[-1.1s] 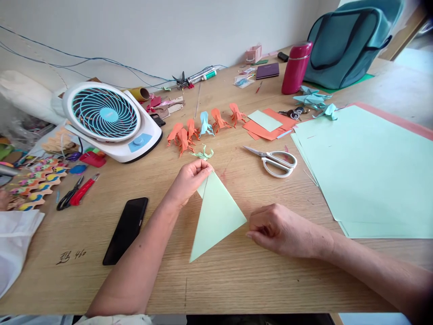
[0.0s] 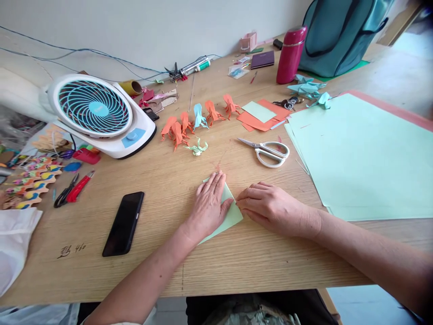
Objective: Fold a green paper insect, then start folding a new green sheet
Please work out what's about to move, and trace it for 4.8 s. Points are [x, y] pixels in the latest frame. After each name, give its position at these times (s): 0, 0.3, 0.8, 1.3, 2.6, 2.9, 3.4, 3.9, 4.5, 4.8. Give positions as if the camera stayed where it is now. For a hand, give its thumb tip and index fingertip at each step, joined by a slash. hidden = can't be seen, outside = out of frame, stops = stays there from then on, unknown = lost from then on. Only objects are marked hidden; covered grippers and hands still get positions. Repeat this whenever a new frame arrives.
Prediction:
folded light green paper sheet: [225, 211] [228, 211] [231, 210] [235, 210] [231, 205] [233, 205] [233, 204] [233, 206] [233, 201] [231, 207]
left hand: [232, 198]/[227, 177] [237, 200]/[226, 174] [238, 200]/[228, 175] [236, 196]/[228, 173] [237, 201]/[232, 174] [241, 204]/[233, 174] [245, 213]/[234, 175] [249, 225]/[233, 174] [246, 217]/[236, 180] [245, 228]/[240, 191]
right hand: [245, 209]/[239, 212] [253, 202]/[244, 207] [256, 203]/[251, 210] [266, 210]/[255, 215] [263, 208]/[263, 211] stops

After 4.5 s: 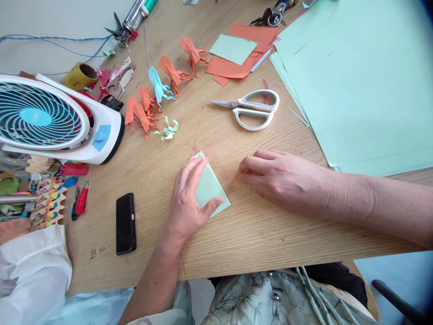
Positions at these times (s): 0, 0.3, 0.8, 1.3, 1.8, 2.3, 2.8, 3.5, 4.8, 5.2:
folded light green paper sheet: [210, 188] [213, 193] [204, 182] [190, 167] [183, 165] [193, 212] [205, 202] [205, 184] [215, 175] [214, 181]
left hand: [228, 203]/[211, 160] [234, 210]/[220, 172] [218, 196]/[210, 170] [210, 192]/[208, 180] [193, 186]/[197, 183] [158, 207]/[172, 202] [185, 194]/[187, 188] [215, 233]/[224, 234] [208, 189]/[204, 165] [204, 189]/[203, 165]
right hand: [252, 185]/[250, 189] [251, 185]/[251, 188] [250, 182]/[250, 186] [249, 182]/[250, 186] [250, 181]/[240, 184] [235, 190]/[231, 179] [236, 190]/[238, 193] [253, 164]/[226, 166] [246, 217]/[217, 187] [231, 201]/[203, 171]

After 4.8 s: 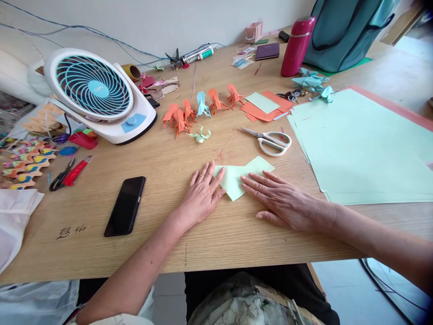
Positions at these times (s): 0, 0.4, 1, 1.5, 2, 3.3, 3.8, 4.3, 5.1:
folded light green paper sheet: [237, 178] [235, 182] [235, 179] [242, 178] [240, 183] [243, 180] [240, 182] [239, 183] [237, 188]
left hand: [225, 190]/[225, 170] [222, 188]/[225, 170] [218, 187]/[222, 169] [230, 182]/[230, 167] [236, 192]/[237, 169] [237, 191]/[229, 171] [234, 186]/[227, 177] [245, 184]/[231, 171] [243, 194]/[230, 179]
right hand: [256, 216]/[241, 185] [247, 200]/[233, 170] [251, 219]/[228, 189] [258, 222]/[234, 203] [254, 210]/[236, 185] unknown

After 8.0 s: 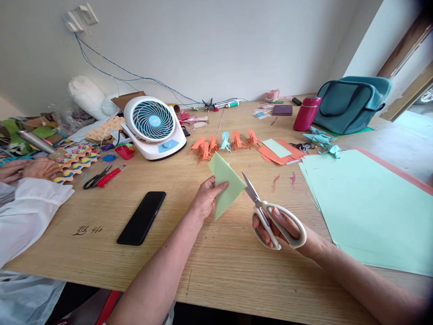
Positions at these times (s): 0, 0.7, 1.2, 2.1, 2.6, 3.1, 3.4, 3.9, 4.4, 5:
folded light green paper sheet: [227, 184] [225, 183] [231, 188] [236, 192] [239, 196] [243, 201] [240, 203] [239, 212] [240, 214] [244, 219]
left hand: [231, 183]/[229, 179] [229, 182]/[225, 177] [236, 189]/[233, 183] [242, 193]/[239, 184] [246, 197]/[244, 184] [252, 202]/[250, 190] [244, 195]/[246, 190] [239, 187]/[238, 189] [240, 189]/[239, 190] [243, 193]/[244, 193]
right hand: [270, 209]/[255, 228] [267, 211]/[260, 232] [268, 210]/[258, 230] [266, 207]/[260, 228] [267, 205]/[260, 227] [268, 204]/[264, 228] [268, 206]/[261, 228] [263, 210]/[266, 241] [263, 210]/[268, 241] [262, 210]/[263, 233]

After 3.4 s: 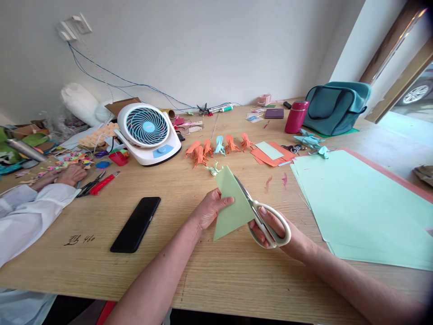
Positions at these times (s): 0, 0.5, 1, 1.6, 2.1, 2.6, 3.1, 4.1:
folded light green paper sheet: [233, 206] [232, 215] [233, 217] [237, 221] [237, 224] [239, 226] [232, 214] [228, 212]
white-handled scissors: [262, 215] [260, 218] [260, 218] [261, 218] [261, 217] [262, 211] [271, 188] [268, 191]
light green paper strip: hidden hidden hidden hidden hidden hidden [253, 208] [269, 166]
left hand: [235, 197]/[238, 193] [231, 190]/[231, 192] [232, 192]/[232, 193] [235, 195]/[237, 195] [237, 198]/[240, 197] [239, 199]/[240, 198] [232, 191]/[229, 190] [228, 190]/[223, 188]
right hand: [258, 208]/[253, 229] [253, 212]/[258, 242] [253, 212]/[260, 242] [253, 211]/[255, 234] [253, 209]/[255, 232] [257, 205]/[257, 227] [268, 196]/[272, 198] [279, 171]/[281, 178]

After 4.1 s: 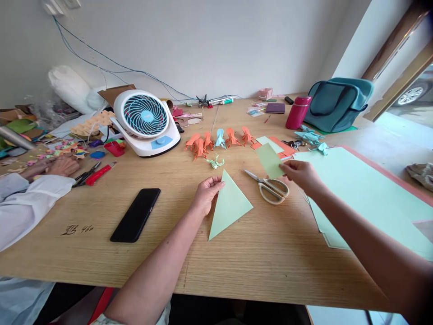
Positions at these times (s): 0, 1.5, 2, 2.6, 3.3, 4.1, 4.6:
folded light green paper sheet: [229, 205] [235, 187] [234, 190] [226, 205] [222, 200] [223, 211] [225, 214]
left hand: [230, 183]/[224, 181] [224, 180]/[220, 172] [226, 187]/[219, 184] [205, 183]/[202, 171] [248, 208]/[250, 203] [232, 218]/[238, 223] [235, 216]/[237, 224]
right hand: [280, 166]/[281, 173] [251, 195]/[247, 192] [254, 196]/[248, 192] [255, 204]/[249, 206] [248, 206]/[243, 206] [253, 210]/[254, 218] [252, 211]/[253, 219]

